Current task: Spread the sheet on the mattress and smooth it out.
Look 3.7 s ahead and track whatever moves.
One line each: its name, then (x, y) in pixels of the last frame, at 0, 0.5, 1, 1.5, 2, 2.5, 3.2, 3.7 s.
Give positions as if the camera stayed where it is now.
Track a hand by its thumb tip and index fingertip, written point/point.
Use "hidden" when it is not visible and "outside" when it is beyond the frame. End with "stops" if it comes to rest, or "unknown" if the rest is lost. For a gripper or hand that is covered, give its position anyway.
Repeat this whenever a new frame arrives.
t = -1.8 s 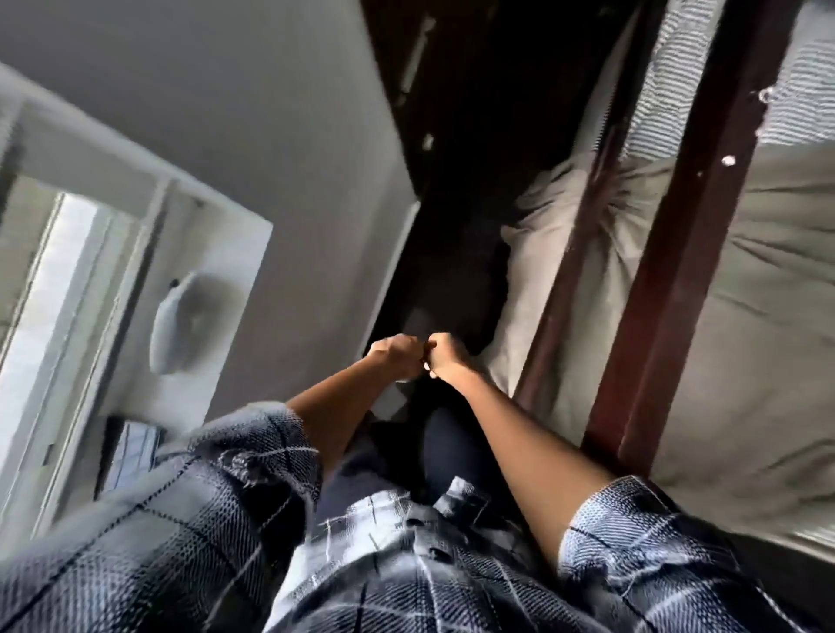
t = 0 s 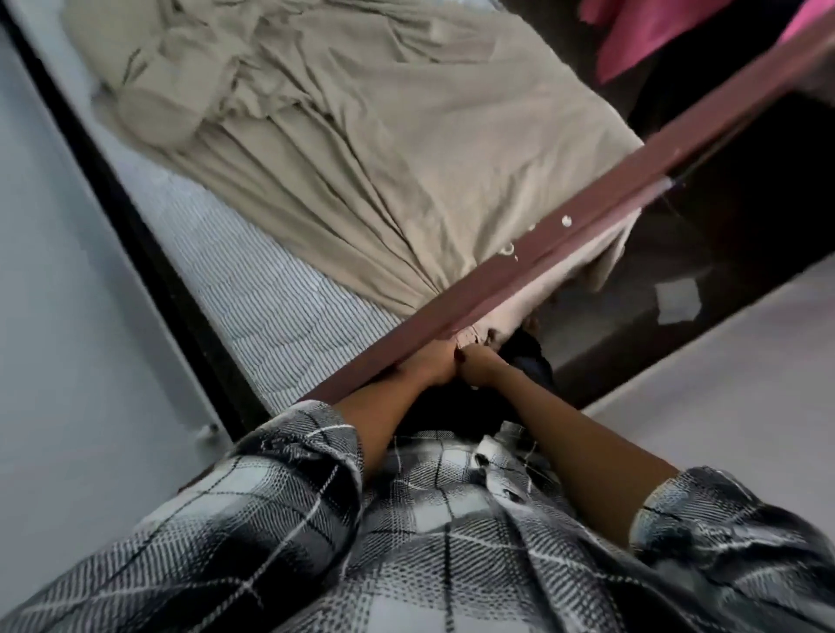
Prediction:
beige bed sheet: (372, 137) (372, 137) (457, 240) (447, 235) (434, 218) (436, 212) (436, 227) (440, 232)
left hand: (451, 353)/(458, 345) (436, 391)/(445, 386) (416, 336)/(418, 347) (401, 322)/(370, 298) (414, 327)/(405, 340) (408, 328)/(396, 333) (388, 348)/(385, 356) (380, 352)/(370, 350)

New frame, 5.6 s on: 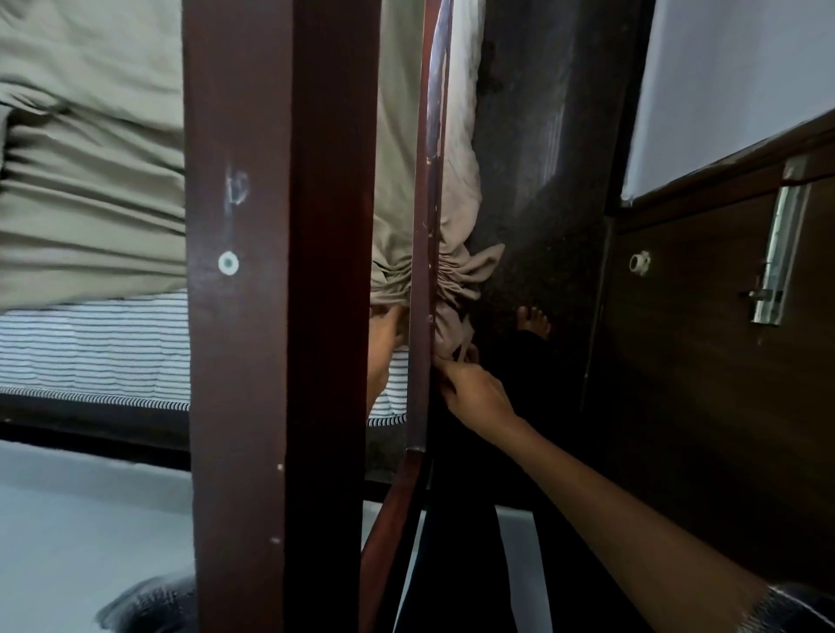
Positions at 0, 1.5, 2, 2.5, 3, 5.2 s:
beige bed sheet: (104, 170) (351, 177) (327, 151) (118, 104) (119, 168) (220, 235)
left hand: (436, 260)/(441, 263) (388, 303)/(379, 338) (364, 399)/(359, 388) (332, 432)/(335, 412) (306, 477)/(311, 476) (326, 388)/(334, 388)
right hand: (439, 380)/(423, 356) (437, 359)/(439, 356) (431, 354)/(436, 356) unknown

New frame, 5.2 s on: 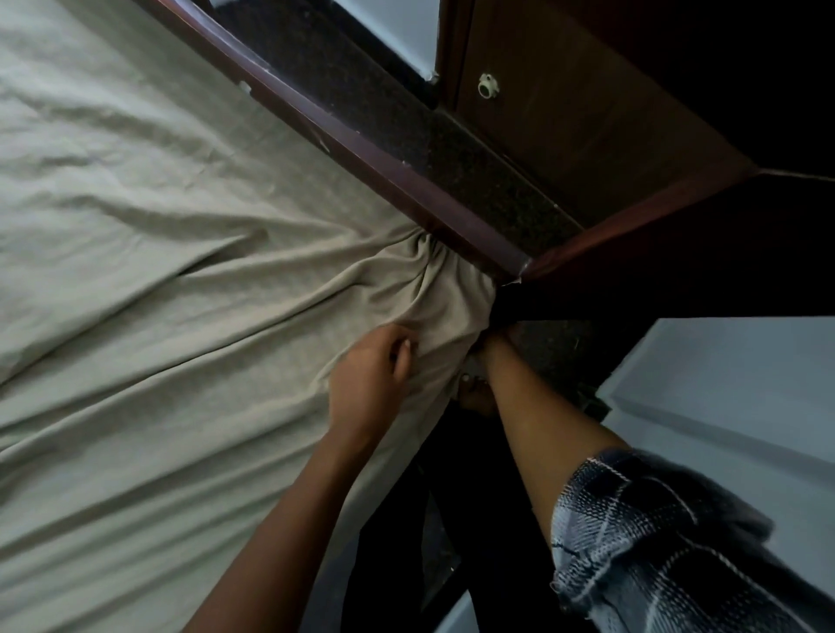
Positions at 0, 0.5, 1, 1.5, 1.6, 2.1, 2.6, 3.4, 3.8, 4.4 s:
beige bed sheet: (170, 300) (174, 311) (168, 304) (158, 315) (158, 318) (136, 361) (77, 427) (80, 530) (50, 576) (38, 532)
left hand: (406, 341)/(412, 336) (410, 352)/(406, 349) (425, 364)/(421, 364) (422, 360)/(410, 351) (421, 371)/(401, 356) (402, 467)/(396, 474) (201, 613)/outside outside outside outside

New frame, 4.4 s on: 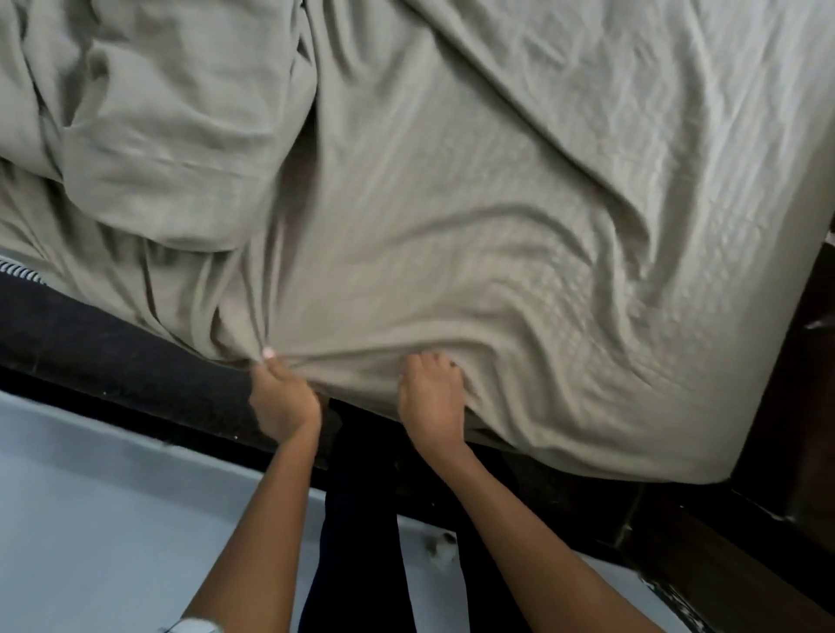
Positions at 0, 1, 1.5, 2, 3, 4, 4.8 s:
beige bed sheet: (431, 183) (396, 178) (267, 121) (189, 32) outside outside (204, 16)
left hand: (261, 352)/(262, 365) (211, 318)/(179, 326) (91, 265)/(54, 262) (7, 246)/(11, 241) outside outside outside
right hand: (407, 395)/(406, 389) (348, 340)/(345, 325) (213, 254)/(214, 248) outside outside outside (149, 59)/(174, 73)

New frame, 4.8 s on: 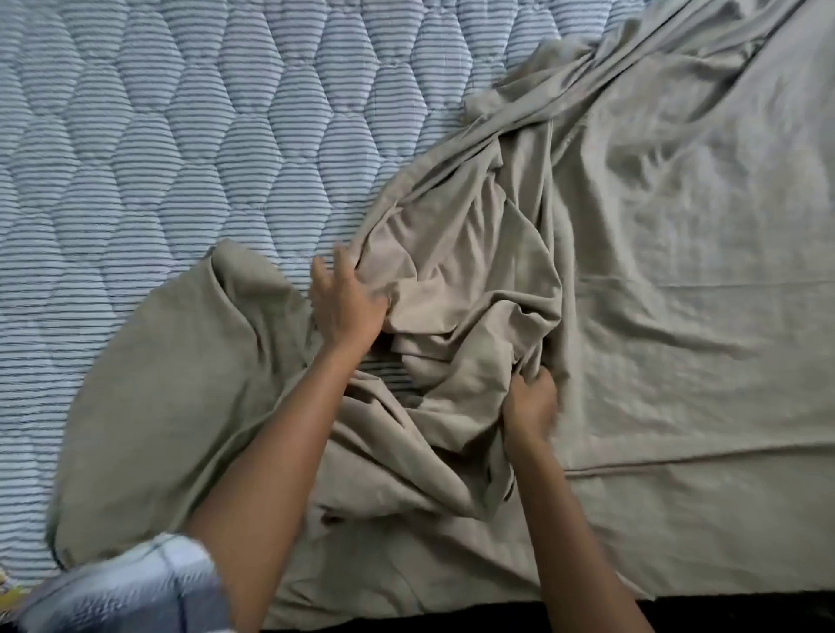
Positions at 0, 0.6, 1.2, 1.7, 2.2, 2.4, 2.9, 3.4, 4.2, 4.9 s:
beige bed sheet: (574, 339) (501, 319) (476, 301) (412, 309) (359, 317) (338, 328) (387, 352) (386, 364) (424, 359) (310, 380)
left hand: (383, 290)/(345, 252) (245, 174)/(227, 163) (330, 323)/(321, 321) (14, 319)/outside outside (24, 449)/(6, 452) outside (177, 593)/(189, 592) outside outside
right hand: (514, 378)/(515, 372) (380, 346)/(389, 306) (324, 333)/(335, 320) (330, 322)/(329, 306) (220, 384)/(221, 364) (244, 459)/(238, 464) outside (367, 599)/(346, 607) (375, 625)/outside outside

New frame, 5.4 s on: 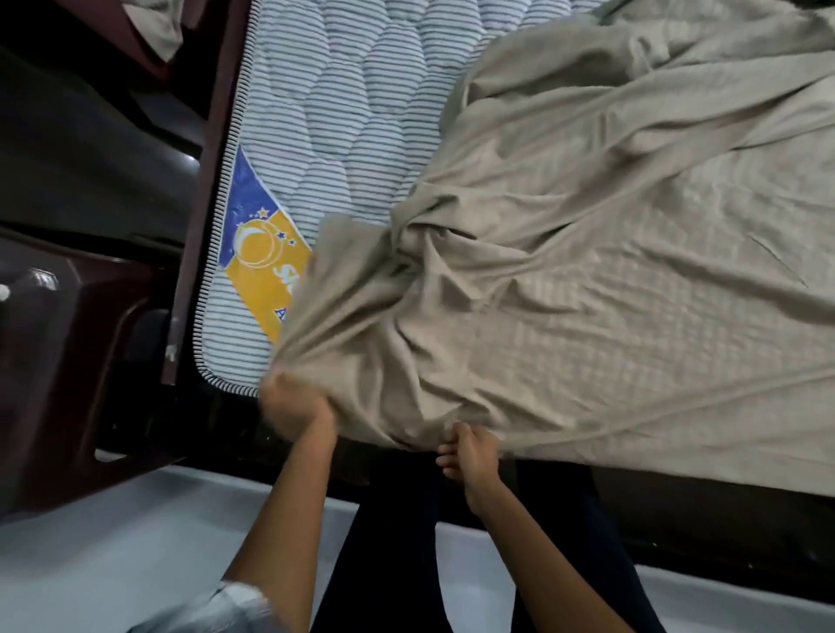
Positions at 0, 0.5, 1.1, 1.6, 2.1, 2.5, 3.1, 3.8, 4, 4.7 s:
beige bed sheet: (613, 255) (574, 244) (544, 251) (474, 293) (484, 291) (542, 249) (593, 235) (678, 264) (673, 262) (560, 257)
left hand: (282, 369)/(281, 371) (312, 324)/(296, 284) (220, 402)/(220, 394) (180, 408)/(205, 389) (160, 451)/(138, 465) (311, 263)/(285, 257) (335, 210)/(312, 185) (475, 317)/(451, 285) (454, 289)/(418, 260) (312, 323)/(251, 321)
right hand: (458, 427)/(446, 440) (436, 407)/(424, 417) (388, 404)/(386, 417) (325, 408)/(324, 397) (321, 410)/(319, 407) (401, 318)/(384, 318) (612, 461)/(606, 462) (670, 465)/(644, 463) (670, 458)/(662, 464) (467, 431)/(464, 369)

